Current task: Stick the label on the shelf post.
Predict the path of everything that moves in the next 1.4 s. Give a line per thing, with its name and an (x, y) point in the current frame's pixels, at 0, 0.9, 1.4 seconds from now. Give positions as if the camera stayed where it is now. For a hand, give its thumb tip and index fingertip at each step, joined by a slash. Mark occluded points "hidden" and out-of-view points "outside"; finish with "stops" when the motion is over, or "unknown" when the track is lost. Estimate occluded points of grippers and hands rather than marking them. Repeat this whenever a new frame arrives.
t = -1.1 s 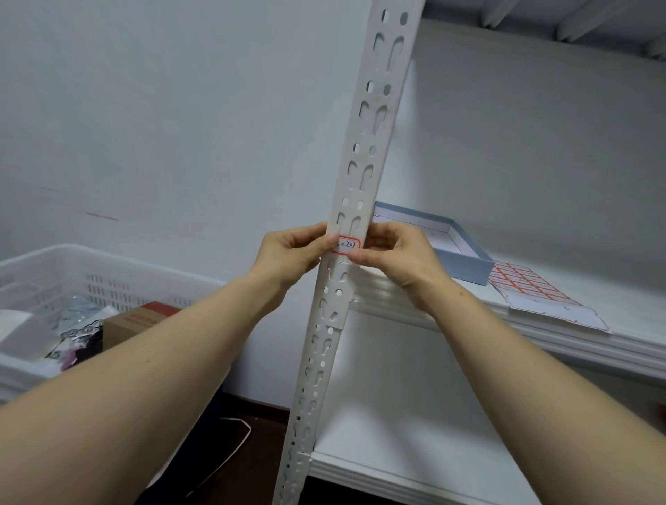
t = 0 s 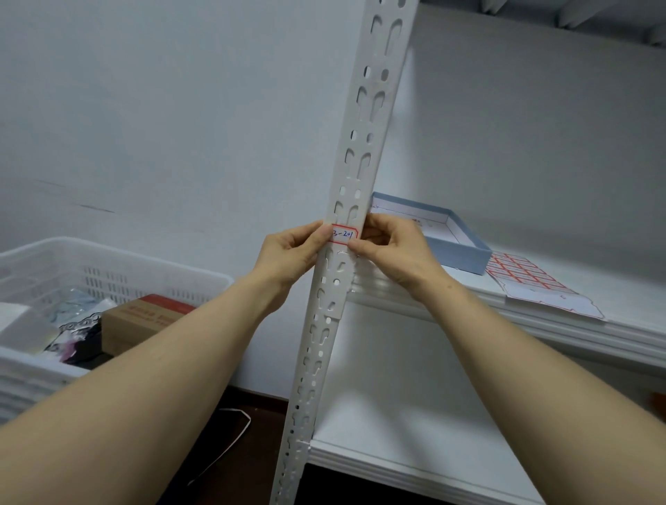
left hand: (332, 227)/(334, 224) (337, 226)/(344, 226) (350, 229)/(344, 226)
right hand: (346, 244)/(346, 228) (346, 224)/(346, 228) (371, 252)/(340, 227)

